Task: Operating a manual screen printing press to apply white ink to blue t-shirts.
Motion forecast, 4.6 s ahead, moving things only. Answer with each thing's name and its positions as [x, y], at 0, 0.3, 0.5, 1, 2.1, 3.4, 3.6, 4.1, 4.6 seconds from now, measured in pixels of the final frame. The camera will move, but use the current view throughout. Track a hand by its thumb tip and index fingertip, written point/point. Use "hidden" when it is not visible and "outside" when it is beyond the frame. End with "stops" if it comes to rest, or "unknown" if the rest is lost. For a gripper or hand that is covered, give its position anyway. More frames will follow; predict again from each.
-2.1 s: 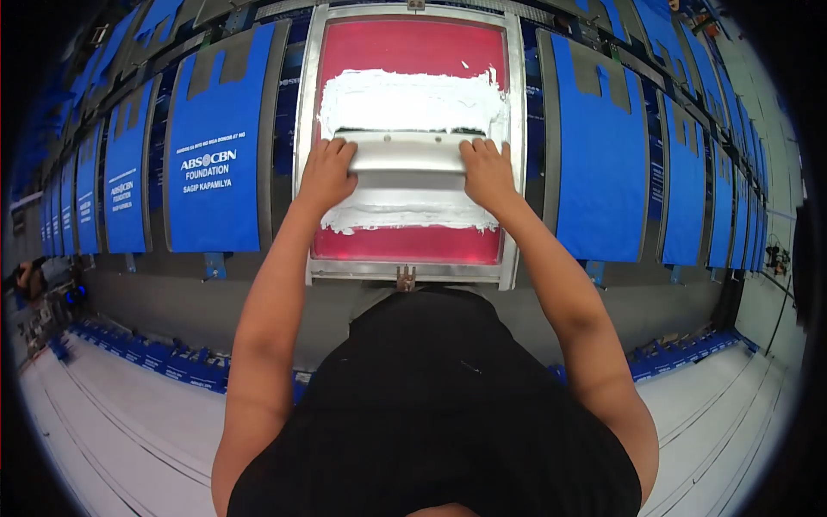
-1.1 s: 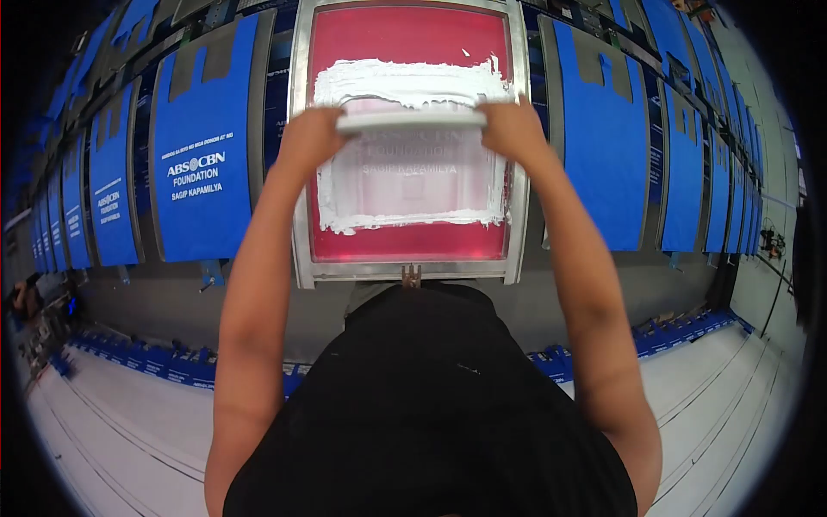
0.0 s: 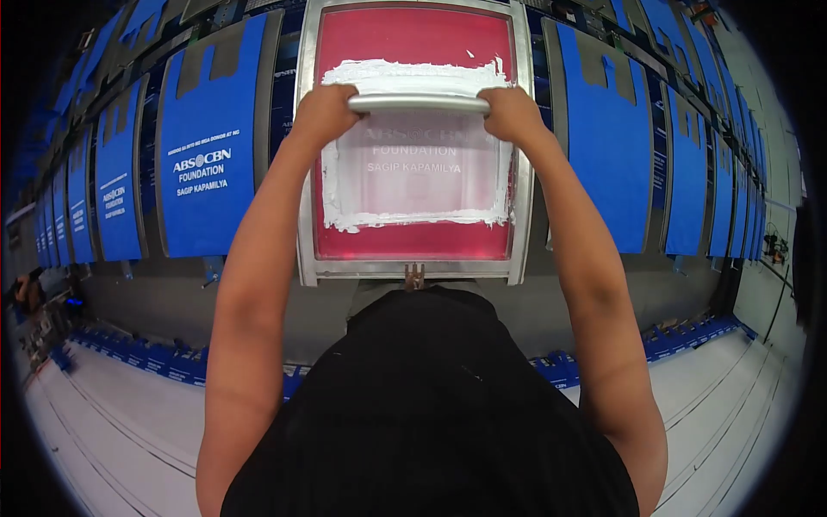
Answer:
metal-handled squeegee: [419, 103] [420, 197] [413, 105] [440, 103] [407, 288] [406, 272] [417, 297] [425, 149] [424, 286]
aluminum printing screen with red mesh: [415, 137] [415, 137] [415, 137] [415, 137] [409, 175] [416, 171] [419, 183] stops
left hand: [363, 114]/[354, 102] [346, 213]/[355, 192] [346, 117]/[343, 97] [414, 349]/[397, 345] [413, 330]/[411, 342] [407, 340]/[397, 335] [371, 319]/[354, 293] [350, 162]/[350, 145] [349, 293]/[345, 283]
right hand: [492, 126]/[481, 107] [499, 209]/[484, 191] [496, 123]/[482, 103] [539, 121]/[523, 97] [486, 294]/[478, 276] [490, 286]/[479, 265] [488, 297]/[480, 280] [503, 163]/[497, 149] [508, 289]/[499, 269]

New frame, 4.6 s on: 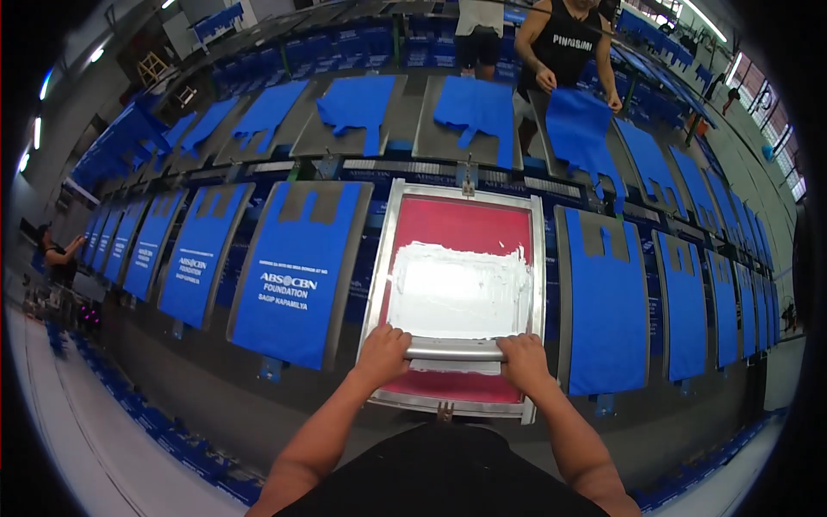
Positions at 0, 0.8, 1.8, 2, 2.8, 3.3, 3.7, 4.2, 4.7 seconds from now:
metal-handled squeegee: [454, 352] [447, 367] [453, 298] [449, 343] [447, 361] [448, 361] [454, 262] [444, 253] [441, 254]
aluminum printing screen with red mesh: [457, 295] [457, 295] [457, 295] [457, 295] [457, 295] [457, 295] [457, 295] [446, 311] [447, 304]
left hand: [404, 353]/[404, 343] [397, 373]/[402, 360] [416, 295]/[410, 287] [399, 344]/[403, 338] [402, 361]/[411, 347] [400, 362]/[408, 352] [421, 269]/[416, 255] [436, 434]/[427, 443] [440, 415]/[438, 431]
right hand: [509, 356]/[502, 342] [501, 377]/[495, 363] [501, 305]/[496, 298] [504, 350]/[495, 339] [497, 369]/[486, 355] [500, 372]/[489, 357] [499, 271]/[492, 262] [496, 259]/[488, 248] [482, 264]/[470, 249]

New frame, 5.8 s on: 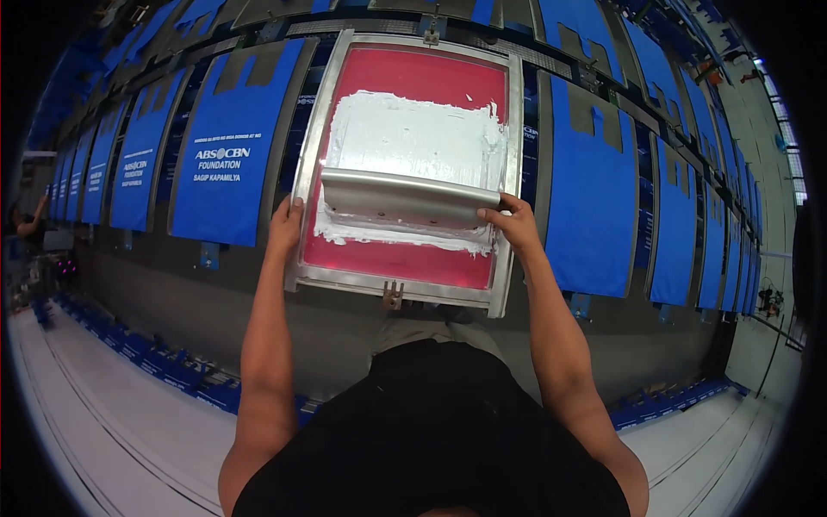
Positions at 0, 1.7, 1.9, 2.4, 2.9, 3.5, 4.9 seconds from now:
metal-handled squeegee: [408, 199] [569, 246] [569, 243] [578, 231] [563, 224] [600, 277] [471, 155]
aluminum printing screen with red mesh: [411, 167] [543, 207] [540, 203] [555, 196] [528, 188] [471, 163] [471, 163]
left hand: [298, 201]/[296, 197] [483, 245]/[470, 234] [487, 242]/[474, 231] [502, 225]/[485, 217] [478, 221]/[462, 210] [563, 271]/[563, 258] [414, 149]/[417, 141]
right hand: [482, 214]/[485, 204] [623, 261]/[621, 250] [623, 259]/[622, 248] [628, 252]/[626, 243] [616, 241]/[613, 231] [633, 293]/[631, 279] [524, 176]/[518, 166]

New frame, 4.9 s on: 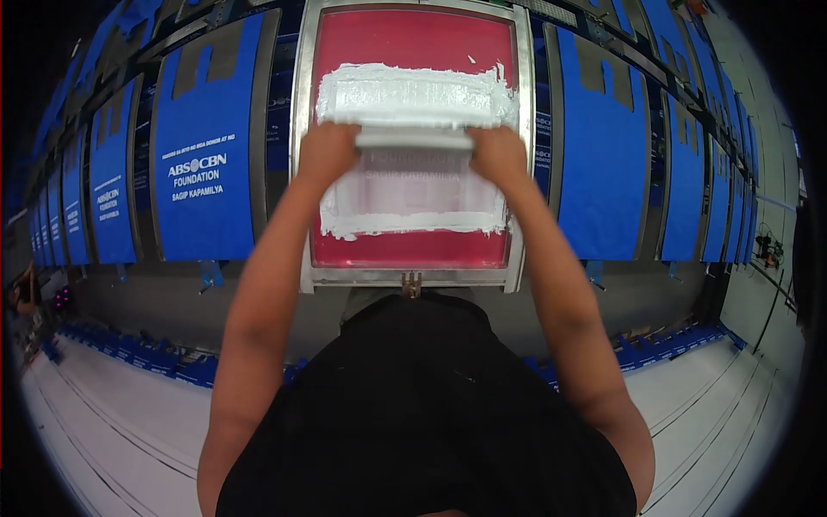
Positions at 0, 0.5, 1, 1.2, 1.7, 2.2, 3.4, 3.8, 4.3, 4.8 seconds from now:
metal-handled squeegee: [413, 140] [443, 219] [461, 200] [445, 172] [390, 211] [345, 98] [415, 242] [432, 202] [504, 187] [633, 209]
aluminum printing screen with red mesh: [413, 138] [413, 138] [413, 138] [413, 138] [413, 138] [413, 138] [412, 151] [438, 158] [506, 159] [640, 193]
left hand: [350, 148]/[352, 138] [375, 225]/[388, 205] [392, 206]/[404, 189] [378, 183]/[389, 162] [332, 218]/[341, 202] [292, 111]/[282, 92] [421, 286]/[413, 303] [384, 255]/[375, 258] [373, 216]/[352, 209] [575, 219]/[559, 209]
right hand: [480, 151]/[471, 140] [505, 224]/[494, 208] [523, 208]/[516, 194] [508, 182]/[497, 166] [456, 222]/[441, 206] [428, 95]/[412, 77] [456, 253]/[442, 234] [496, 219]/[504, 199] [564, 195]/[562, 178] [665, 222]/[662, 210]

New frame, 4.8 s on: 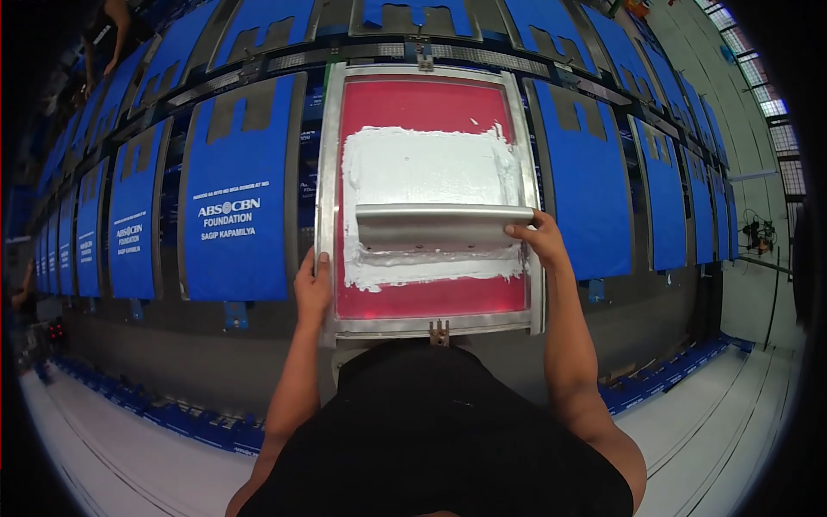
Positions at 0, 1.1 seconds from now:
metal-handled squeegee: [443, 226] [441, 249]
left hand: [324, 254]/[319, 246] [379, 257]/[361, 231]
right hand: [508, 231]/[510, 217] [516, 252]/[512, 236]

